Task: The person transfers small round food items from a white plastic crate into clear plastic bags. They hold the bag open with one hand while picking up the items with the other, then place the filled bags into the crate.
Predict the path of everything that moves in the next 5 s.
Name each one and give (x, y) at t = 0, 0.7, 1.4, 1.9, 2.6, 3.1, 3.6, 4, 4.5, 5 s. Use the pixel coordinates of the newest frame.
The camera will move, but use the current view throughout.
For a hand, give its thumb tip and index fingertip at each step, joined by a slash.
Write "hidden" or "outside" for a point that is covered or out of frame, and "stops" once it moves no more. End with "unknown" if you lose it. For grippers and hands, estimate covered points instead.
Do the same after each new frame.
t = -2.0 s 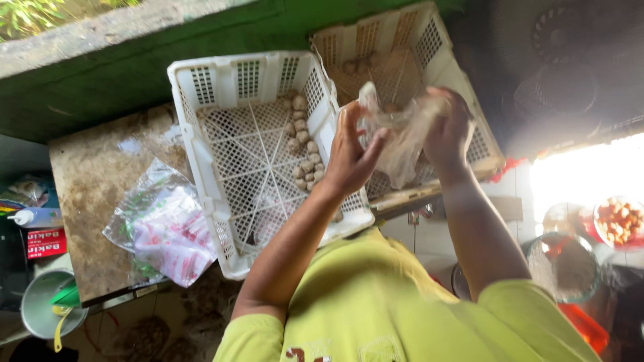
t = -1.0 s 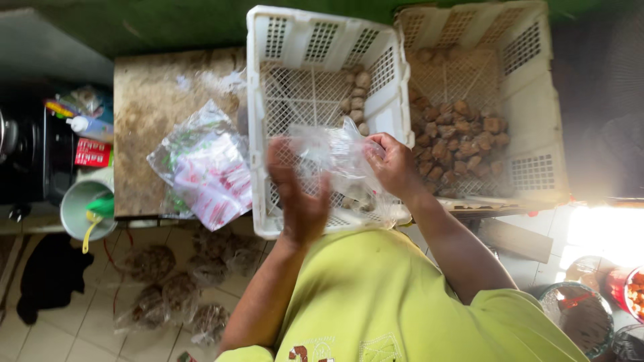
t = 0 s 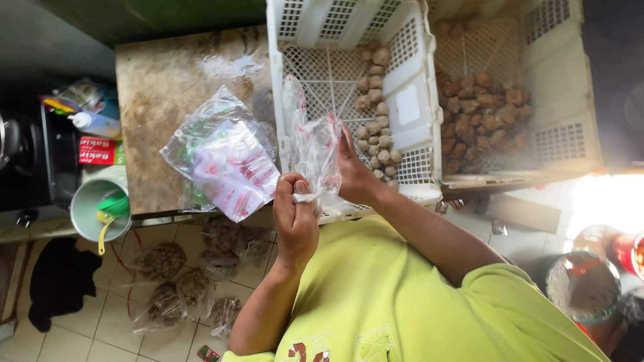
clear plastic bag with red print: (314, 151) (361, 169) (349, 165) (376, 148) (382, 150) (379, 152) (371, 146) (373, 145) (368, 142) (367, 140)
brown fried food piece: hidden hidden (382, 159) (367, 176) (366, 174) (359, 159) (360, 162) (362, 160) hidden hidden
brown fried food piece: hidden hidden hidden hidden (457, 103) (368, 176) (365, 177) (369, 175) hidden hidden
brown fried food piece: hidden hidden hidden hidden hidden hidden hidden (457, 104) (370, 176) (369, 174)
left hand: (306, 181)/(310, 182) (340, 180)/(327, 155) (351, 179)/(342, 150) (353, 170)/(335, 150) (353, 167)/(340, 148) (353, 174)/(344, 152) (354, 170)/(342, 146) (352, 174)/(342, 149) (341, 180)/(328, 152) (342, 177)/(327, 151)
right hand: (319, 169)/(334, 128) (424, 151)/(424, 140) (382, 169)/(369, 163) (379, 177)/(369, 157) (449, 114)/(448, 103) (442, 112)/(441, 107) (422, 126)/(418, 125) (441, 120)/(437, 104) (399, 148)/(392, 139) (489, 57)/(482, 51)

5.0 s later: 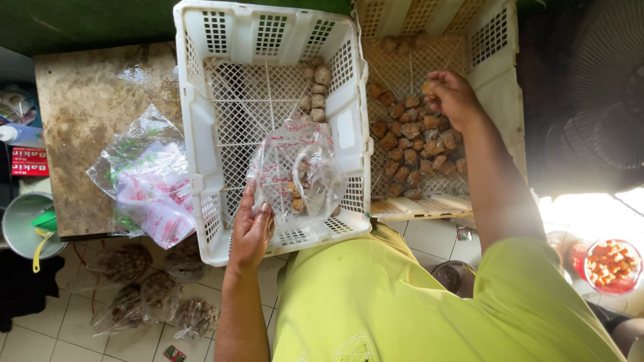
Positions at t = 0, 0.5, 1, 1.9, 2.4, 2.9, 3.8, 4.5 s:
brown fried food piece: (429, 88) (288, 182) (285, 178) hidden hidden hidden hidden hidden
right hand: (423, 85)/(418, 77) (301, 185)/(291, 170) (403, 106)/(400, 98) (366, 79)/(366, 71) (346, 114)/(337, 114) (375, 79)/(377, 71) (278, 192)/(270, 176) (411, 130)/(405, 120)

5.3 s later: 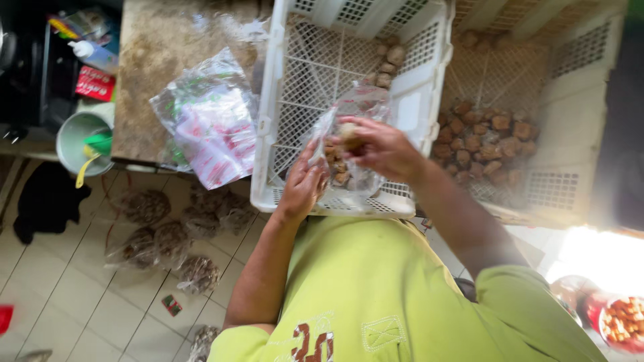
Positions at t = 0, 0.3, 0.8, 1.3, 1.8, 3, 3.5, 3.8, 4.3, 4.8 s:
brown fried food piece: hidden hidden (466, 88) (340, 150) hidden hidden hidden hidden hidden hidden
brown fried food piece: hidden hidden hidden hidden hidden hidden (460, 123) (343, 141) hidden hidden
right hand: (362, 135)/(343, 123) (436, 95)/(434, 93) (464, 83)/(462, 74) (381, 139)/(375, 130) (439, 137)/(437, 125) (444, 119)/(443, 115) (453, 127)/(453, 113) (349, 142)/(343, 132) (469, 119)/(466, 108) (436, 104)/(434, 99)

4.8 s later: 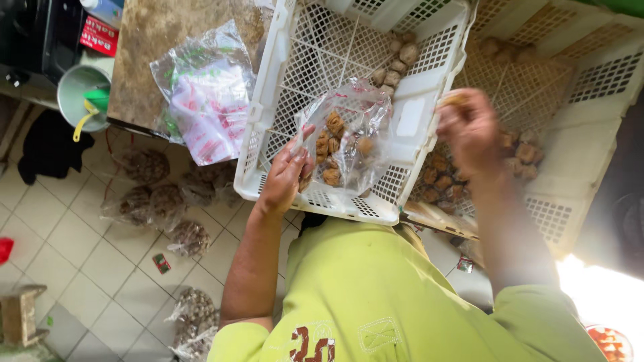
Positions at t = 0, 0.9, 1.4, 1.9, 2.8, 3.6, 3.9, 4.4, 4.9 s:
right hand: (439, 115)/(438, 109) (463, 139)/(462, 125) (326, 170)/(318, 152) (500, 146)/(502, 115) (480, 124)/(482, 109) (352, 151)/(348, 132) (510, 127)/(505, 107) (401, 146)/(391, 130) (473, 136)/(486, 119)

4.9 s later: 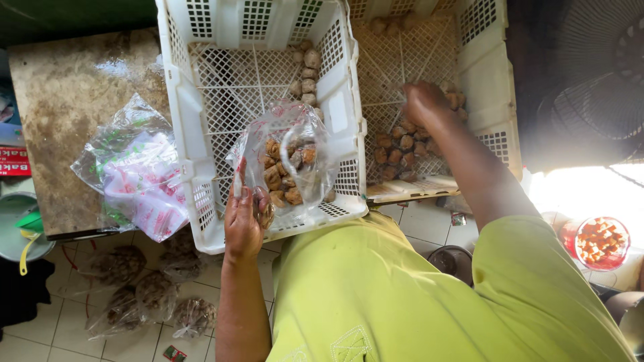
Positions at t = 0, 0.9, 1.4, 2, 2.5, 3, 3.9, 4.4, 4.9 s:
clear plastic bag with red print: (285, 159) (278, 155) (282, 162) (282, 157) (282, 159) (287, 159) (289, 159) (284, 155) (281, 146)
right hand: (396, 104)/(400, 86) (275, 182)/(273, 179) (416, 89)/(415, 76) (402, 89)/(395, 77) (307, 169)/(298, 150) (398, 126)/(394, 120) (376, 137)/(374, 121) (391, 147)/(387, 137) (270, 163)/(261, 156)

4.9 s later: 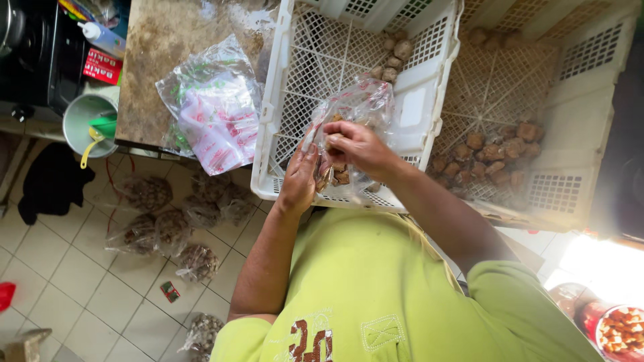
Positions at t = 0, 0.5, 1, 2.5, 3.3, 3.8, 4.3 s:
clear plastic bag with red print: (352, 126) (358, 139) (355, 134) (351, 128) (355, 134) stops
right hand: (336, 138)/(328, 130) (455, 128)/(458, 119) (450, 141)/(451, 131) (361, 155)/(356, 139) (440, 149)/(442, 133) (435, 132)/(441, 130) (447, 155)/(448, 141)

